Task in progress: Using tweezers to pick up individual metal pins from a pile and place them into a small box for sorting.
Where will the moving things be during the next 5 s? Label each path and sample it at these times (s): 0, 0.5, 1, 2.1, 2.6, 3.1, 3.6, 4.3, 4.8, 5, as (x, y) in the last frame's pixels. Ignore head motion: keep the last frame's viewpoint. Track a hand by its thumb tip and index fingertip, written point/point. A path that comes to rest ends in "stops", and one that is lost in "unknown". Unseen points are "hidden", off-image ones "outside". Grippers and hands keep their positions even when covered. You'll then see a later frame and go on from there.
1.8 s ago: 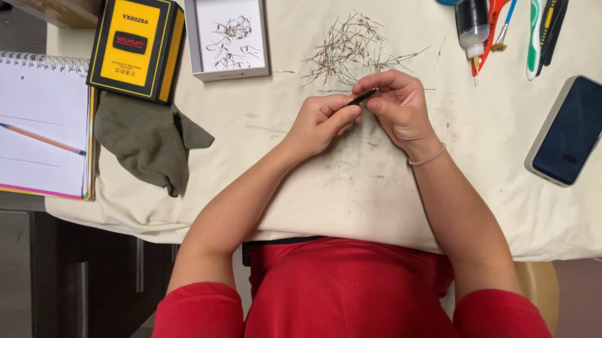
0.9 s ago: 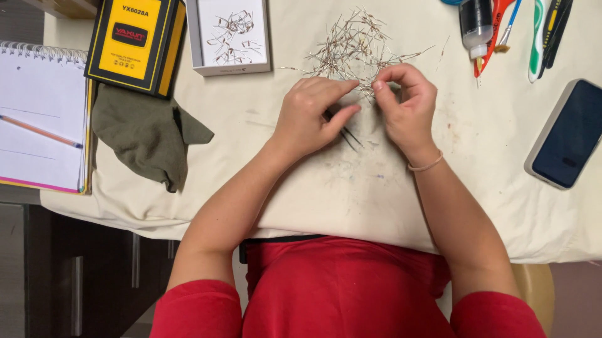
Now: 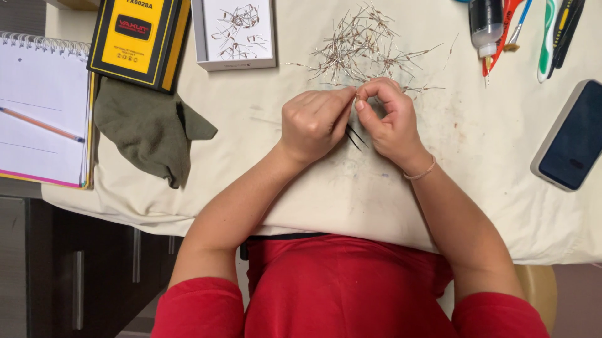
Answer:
black curved tweezers: (349, 132) (349, 132) (349, 132) (349, 132) (360, 91) (368, 92) (369, 93) (373, 92) (377, 103) (376, 100)
thin metal pin: (357, 96) (356, 91) (355, 94) (391, 65) (401, 63) (390, 66) (388, 70) (390, 72) (395, 83) (392, 81)
left hand: (350, 97)/(355, 93) (347, 90)/(350, 81) (351, 88)/(345, 73) (325, 123)/(348, 106) (359, 98)/(364, 83) (365, 101)/(377, 95) (365, 101)/(375, 104) (367, 100)/(374, 109) (369, 112)/(381, 110) (366, 110)/(379, 106)
right hand: (360, 100)/(362, 105) (358, 98)/(361, 103) (356, 97)/(359, 99) (398, 65)/(398, 60) (411, 57)/(412, 54) (394, 71)/(404, 69) (397, 70)/(404, 66) (397, 74)/(405, 68) (415, 80)/(384, 76) (403, 89)/(383, 73)

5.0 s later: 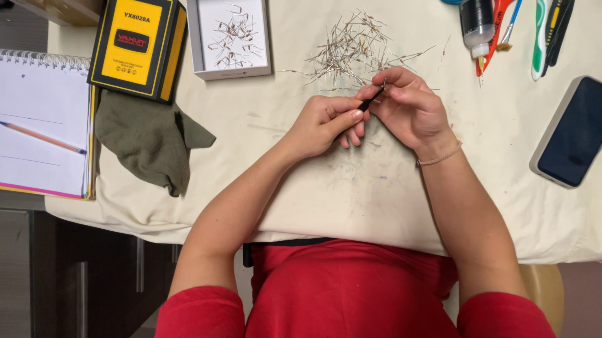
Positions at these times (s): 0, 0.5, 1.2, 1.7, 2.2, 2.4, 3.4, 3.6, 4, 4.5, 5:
black curved tweezers: (364, 105) (365, 109) (362, 100) (361, 100) (369, 122) (371, 124) (371, 121) (370, 120) (366, 115) (259, 50) (284, 53)
thin metal pin: (384, 85) (386, 87) (380, 79) (381, 74) (384, 91) (387, 93) (386, 93) (386, 92) (382, 84) (229, 25) hidden
left hand: (360, 114)/(373, 110) (363, 116)/(376, 111) (360, 110)/(372, 103) (361, 109)/(368, 98) (372, 130)/(382, 124) (374, 132)/(383, 125) (373, 130)/(381, 123) (372, 130)/(380, 122) (370, 124)/(376, 115) (251, 41)/(261, 34) (285, 48)/(295, 42)
right hand: (394, 93)/(374, 78) (386, 98)/(377, 79) (375, 102)/(375, 73) (366, 93)/(363, 90) (392, 102)/(363, 86) (415, 87)/(381, 82) (385, 111)/(373, 92) (381, 111)/(376, 92) (398, 102)/(370, 71) (384, 81)/(380, 68) (371, 80)/(370, 86)

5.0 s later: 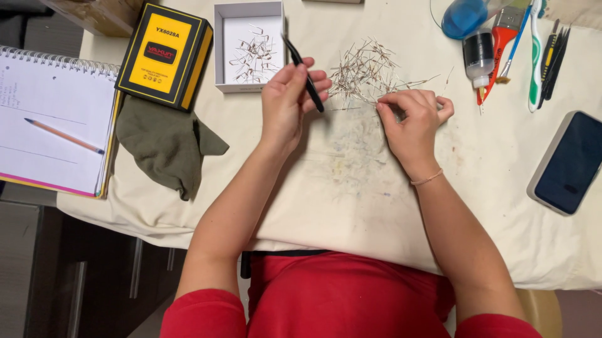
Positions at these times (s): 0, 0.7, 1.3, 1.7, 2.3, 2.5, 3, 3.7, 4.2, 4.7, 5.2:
black curved tweezers: (303, 72) (358, 107) (366, 116) (365, 116) (366, 117) (367, 118) (375, 130) stops
thin metal pin: (375, 102) (385, 89) (392, 92) (392, 90) (386, 98) (387, 99) (396, 112) (396, 113) (397, 115) stops
left hand: (304, 68)/(313, 63) (362, 116)/(366, 106) (369, 125)/(373, 115) (368, 123)/(372, 116) (367, 124)/(371, 118) (368, 125)/(374, 121) (373, 138)/(380, 134) stops
right hand: (380, 101)/(379, 107) (392, 95)/(393, 85) (401, 92)/(397, 93) (401, 94)/(398, 95) (385, 100)/(384, 103) (390, 102)/(385, 100) (399, 119)/(382, 107) (387, 126)/(382, 108) (387, 130)/(383, 113) (386, 134)/(377, 114) (388, 133)/(373, 126)

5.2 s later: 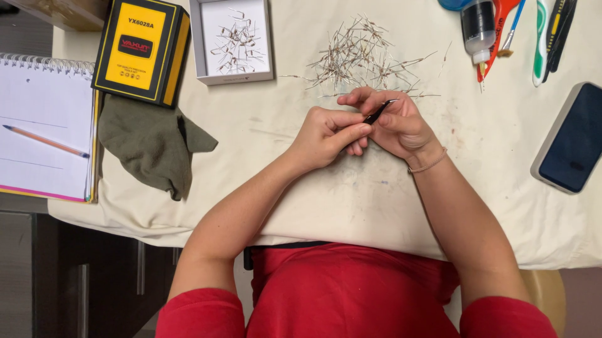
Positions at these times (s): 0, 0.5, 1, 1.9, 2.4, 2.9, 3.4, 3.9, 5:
black curved tweezers: (370, 120) (330, 86) (254, 55) (331, 79) (354, 97) (352, 96) (352, 96) (354, 98) (363, 112)
thin metal pin: (394, 100) (335, 50) (234, 31) hidden hidden hidden hidden hidden hidden
thin metal pin: hidden hidden hidden (379, 73) (386, 78) (376, 81) (376, 80) (377, 81) (386, 96)
left hand: (366, 129)/(375, 120) (335, 89)/(343, 90) (239, 46)/(255, 39) (336, 84)/(339, 77) (358, 105)/(361, 97) (351, 101)/(360, 96) (352, 102)/(360, 97) (353, 104)/(361, 99) (360, 119)/(370, 111)
right hand: (380, 120)/(363, 114) (428, 77)/(418, 49) (431, 63)/(426, 48) (381, 75)/(383, 77) (393, 77)/(392, 80) (382, 86)/(385, 89) (378, 89)/(380, 92) (379, 90)/(381, 93) (385, 108)/(383, 90)

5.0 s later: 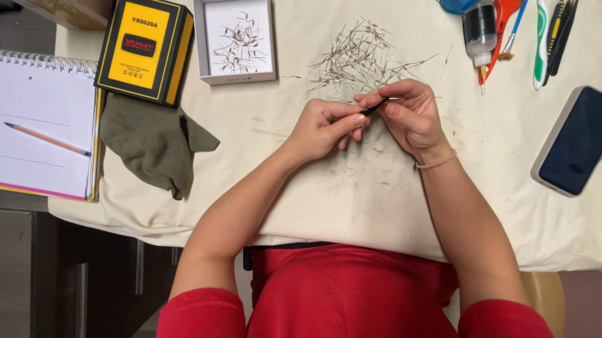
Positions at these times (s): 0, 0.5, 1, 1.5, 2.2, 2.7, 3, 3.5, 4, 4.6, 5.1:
black curved tweezers: (364, 113) (366, 116) (365, 115) (356, 100) (375, 97) (360, 114) (361, 117) (356, 117) (372, 109) (286, 58) (273, 50)
thin metal pin: (388, 98) (390, 101) (389, 101) (377, 79) (362, 96) (349, 102) (351, 101) (347, 101) (386, 79) (256, 19) hidden
left hand: (362, 120)/(371, 112) (362, 121)/(372, 112) (362, 120)/(371, 111) (358, 107)/(363, 95) (347, 92)/(360, 73) (358, 132)/(368, 104) (355, 126)/(368, 103) (356, 127)/(364, 108) (365, 120)/(362, 70) (292, 62)/(300, 57) (273, 48)/(280, 34)
right hand: (386, 109)/(384, 91) (384, 123)/(380, 95) (376, 115)/(381, 95) (364, 111)/(361, 88) (376, 96)/(369, 98) (363, 113)/(353, 105) (362, 114)/(352, 108) (357, 115)/(349, 114) (375, 98)/(371, 93) (380, 85)/(389, 67) (377, 94)/(374, 99)

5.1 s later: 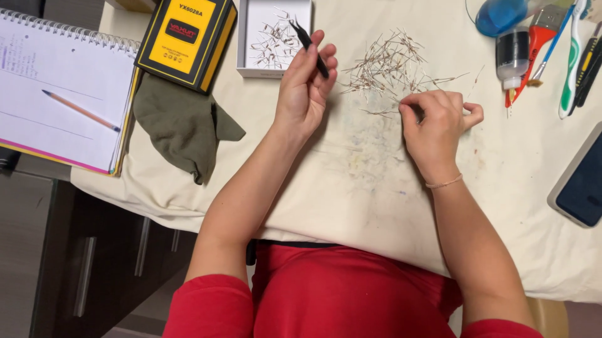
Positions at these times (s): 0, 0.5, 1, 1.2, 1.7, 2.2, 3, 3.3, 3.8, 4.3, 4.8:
black curved tweezers: (311, 50) (376, 98) (380, 103) (381, 104) (383, 104) (392, 117) (392, 120) (392, 121) (391, 120) (394, 119) (397, 118)
thin metal pin: (398, 103) (422, 85) (416, 93) (412, 94) (412, 94) (419, 109) (418, 113) (418, 114) (421, 114) (424, 113) (428, 109)
left hand: (313, 48)/(320, 36) (380, 103)/(387, 93) (384, 105)/(390, 102) (384, 106)/(391, 104) (382, 106)/(388, 105) (390, 118)/(395, 122) (390, 122)/(394, 126) (391, 123)/(395, 126) (391, 123)/(396, 125) (392, 121)/(399, 120) (395, 122)/(401, 121)
right hand: (407, 104)/(402, 108) (429, 91)/(428, 81) (424, 93)/(426, 90) (414, 96)/(419, 95) (409, 98)/(412, 97) (417, 115)/(415, 98) (402, 128)/(403, 103) (398, 124)/(402, 104) (398, 125)/(404, 99) (404, 126)/(397, 111) (407, 123)/(401, 113)

